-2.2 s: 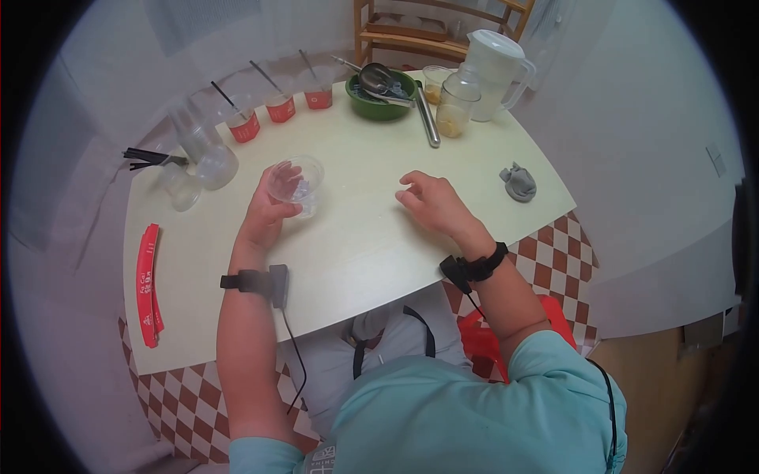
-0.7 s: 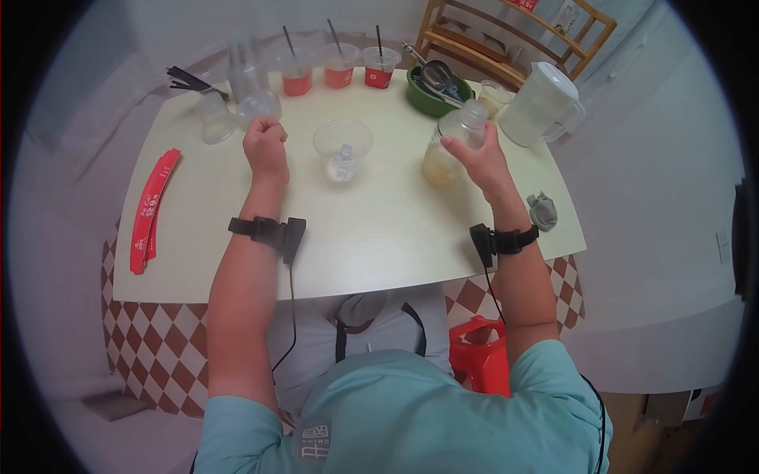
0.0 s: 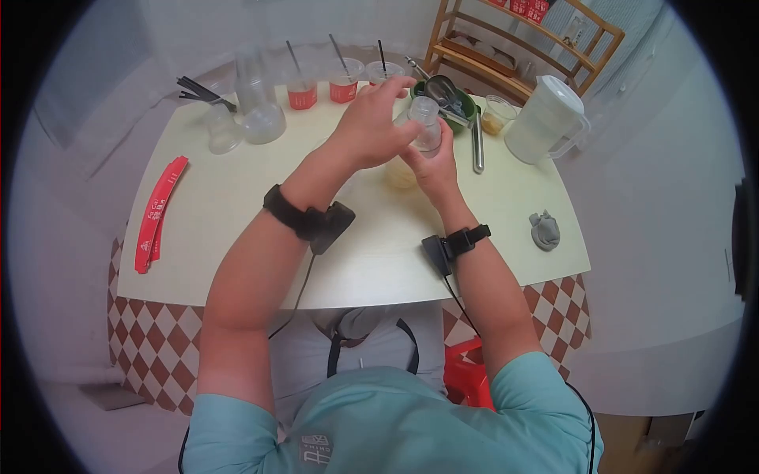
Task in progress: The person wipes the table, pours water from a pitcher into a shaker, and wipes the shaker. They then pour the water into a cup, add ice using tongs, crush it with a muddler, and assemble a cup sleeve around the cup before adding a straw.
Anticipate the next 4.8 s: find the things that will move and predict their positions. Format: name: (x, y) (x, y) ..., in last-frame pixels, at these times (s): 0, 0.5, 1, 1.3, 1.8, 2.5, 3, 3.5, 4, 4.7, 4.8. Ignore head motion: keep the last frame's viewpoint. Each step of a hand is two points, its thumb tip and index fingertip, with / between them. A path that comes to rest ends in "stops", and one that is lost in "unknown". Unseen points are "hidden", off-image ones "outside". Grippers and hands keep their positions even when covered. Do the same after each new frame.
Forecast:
clear shaker with yellow fruit: (410, 156) (411, 151) (408, 152) (398, 154) (395, 144) (391, 142) (390, 141) (392, 140) (410, 149) (415, 155) (415, 155)
small clear shaker cap: (423, 111) (359, 65) (295, 139) (295, 142) (294, 144) hidden hidden (291, 146) (292, 145) (353, 131) (387, 120)
left hand: (414, 120)/(407, 85) (365, 74)/(360, 55) (284, 135)/(291, 121) (285, 138)/(294, 125) (286, 140)/(296, 126) unknown
right hand: (396, 146)/(431, 119) (398, 148)/(430, 119) (394, 152)/(424, 118) (381, 168)/(407, 122) (387, 168)/(387, 117) (390, 164)/(373, 116) (390, 164)/(370, 116) (390, 165)/(374, 114) (391, 162)/(415, 116) (409, 154)/(432, 121) (410, 154)/(432, 121)

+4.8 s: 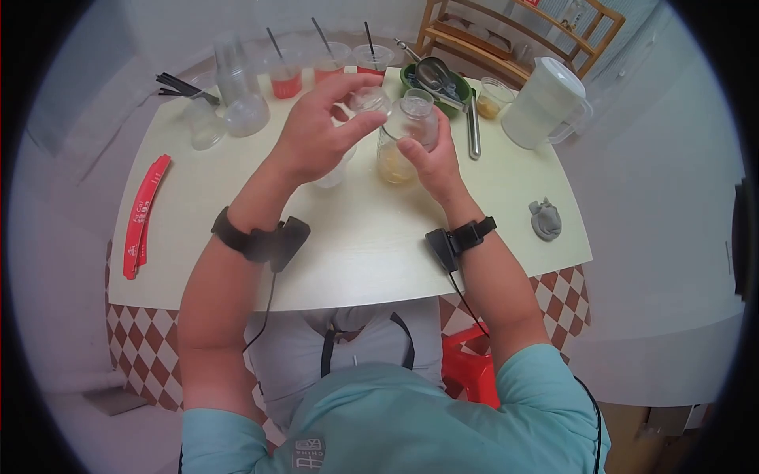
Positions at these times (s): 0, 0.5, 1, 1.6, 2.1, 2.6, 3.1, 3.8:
clear shaker with yellow fruit: (404, 142) (407, 145) (405, 141) (466, 172) (515, 135) (508, 121) stops
small clear shaker cap: (369, 104) (420, 98) (417, 99) (492, 139) (539, 109) (532, 100) stops
left hand: (376, 117)/(374, 85) (427, 112)/(424, 81) (291, 92)/(282, 115) (247, 123)/(253, 128) (252, 125)/(254, 128) (243, 121)/(257, 134) (276, 137)/(280, 131) (256, 109)/(243, 93)
right hand: (397, 141)/(422, 105) (399, 142)/(422, 106) (397, 142)/(423, 106) (454, 171)/(489, 144) (508, 119)/(540, 125) (512, 109)/(551, 115) (370, 139)/(370, 150) (376, 148)/(391, 161)

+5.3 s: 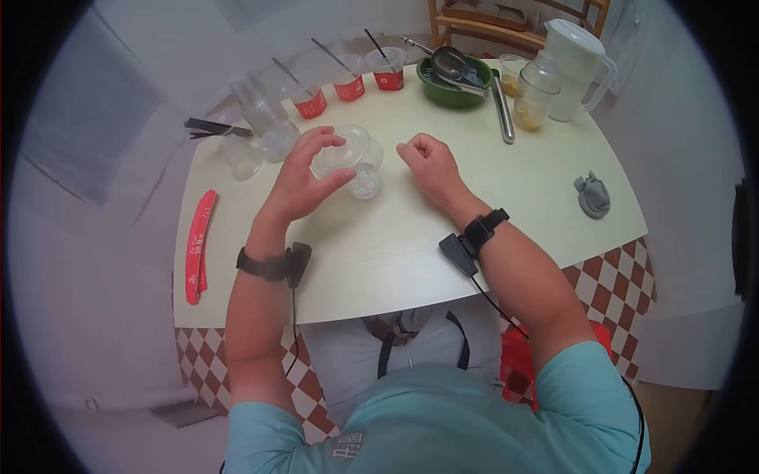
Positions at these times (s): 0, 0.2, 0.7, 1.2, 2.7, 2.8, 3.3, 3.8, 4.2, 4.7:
clear plastic cup lid: (342, 152) (354, 157) (357, 158) (364, 160) (358, 158) (359, 156) stops
left hand: (349, 174)/(340, 143) (365, 185)/(353, 151) (359, 177)/(347, 136) (358, 182)/(348, 139) (349, 181)/(341, 138) stops
right hand: (399, 148)/(410, 160) (399, 147)/(399, 147) (378, 167)/(377, 143) (382, 161)/(377, 142) (377, 165)/(382, 137) (378, 164)/(384, 136) (373, 171)/(384, 133) (376, 167)/(385, 133) stops

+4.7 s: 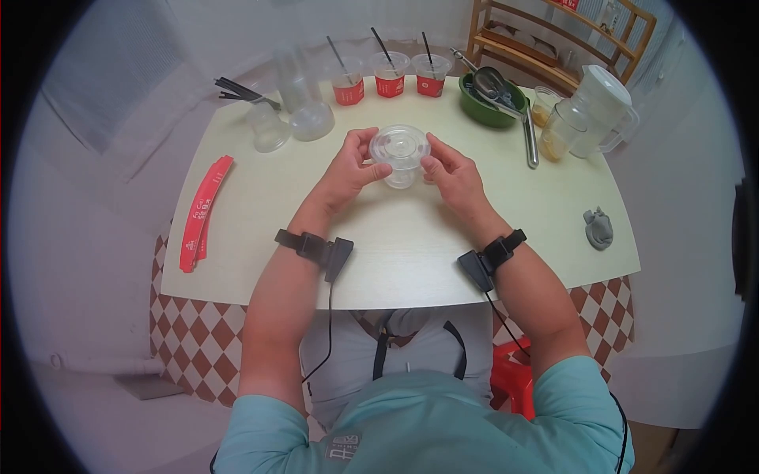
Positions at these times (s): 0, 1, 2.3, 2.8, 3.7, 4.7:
black straw: hidden hidden (280, 70) (382, 110) (397, 132) (404, 139)
left hand: (395, 167)/(378, 132) (334, 129)/(331, 125) (220, 56)/(220, 50) (339, 70)/(345, 46) (394, 122)/(391, 114) (421, 171)/(398, 128)
right hand: (420, 161)/(428, 137) (439, 151)/(437, 163) (439, 154)/(439, 155) (440, 152)/(439, 154) (439, 154)/(438, 155) (442, 161)/(431, 137)

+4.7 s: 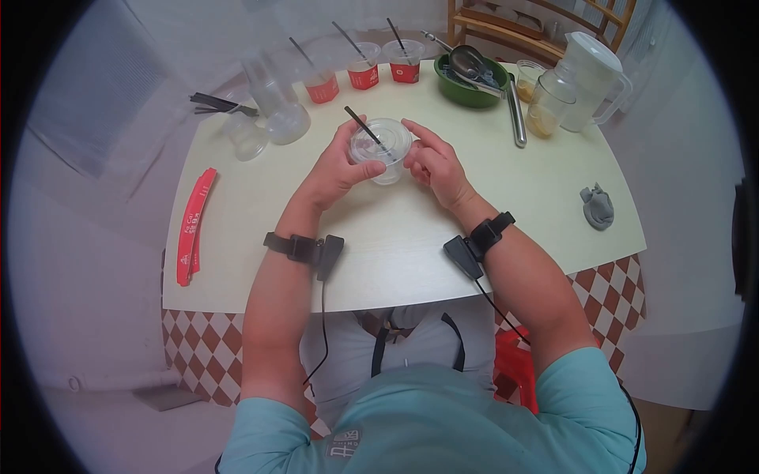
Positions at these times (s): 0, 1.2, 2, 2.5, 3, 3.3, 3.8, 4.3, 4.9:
clear plastic cup with ice: (383, 154) (371, 131) stops
clear plastic cup lid: (381, 141) (369, 118) stops
black straw: (370, 133) (361, 109) stops
red paper cup sleeve: (192, 224) (192, 224) (190, 220) (185, 217) (188, 223) (155, 206) (281, 172) (327, 142) (361, 187)
left hand: (389, 165)/(367, 121) (326, 160)/(305, 135) (201, 230)/(183, 222) (192, 220)/(172, 218) (177, 224)/(174, 228) (151, 208)/(153, 208) (283, 181)/(285, 164) (270, 142)/(282, 128) (306, 146)/(316, 158)
right hand: (414, 151)/(403, 126) (417, 136)/(413, 153) (411, 141)/(411, 143) (409, 142)/(410, 145) unknown

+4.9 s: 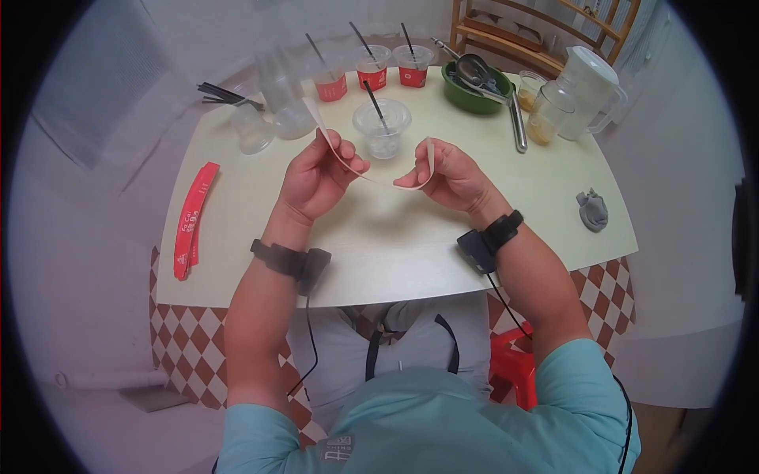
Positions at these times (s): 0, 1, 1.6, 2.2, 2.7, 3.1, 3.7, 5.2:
red paper cup sleeve: (377, 180) (379, 203) (382, 207) (382, 211) (383, 208) (365, 193) (334, 171) (341, 160)
left hand: (325, 136)/(336, 148) (373, 183)/(376, 176) (378, 190)/(374, 183) (381, 189)/(374, 184) (383, 184)/(378, 181) (361, 175)/(364, 169) (348, 170)/(329, 129) (343, 171)/(340, 164)
right hand: (439, 147)/(416, 151) (389, 188)/(384, 175) (389, 198)/(381, 176) (388, 203)/(380, 182) (383, 193)/(381, 177) (394, 159)/(392, 160) (414, 149)/(415, 144) (407, 160)/(406, 152)

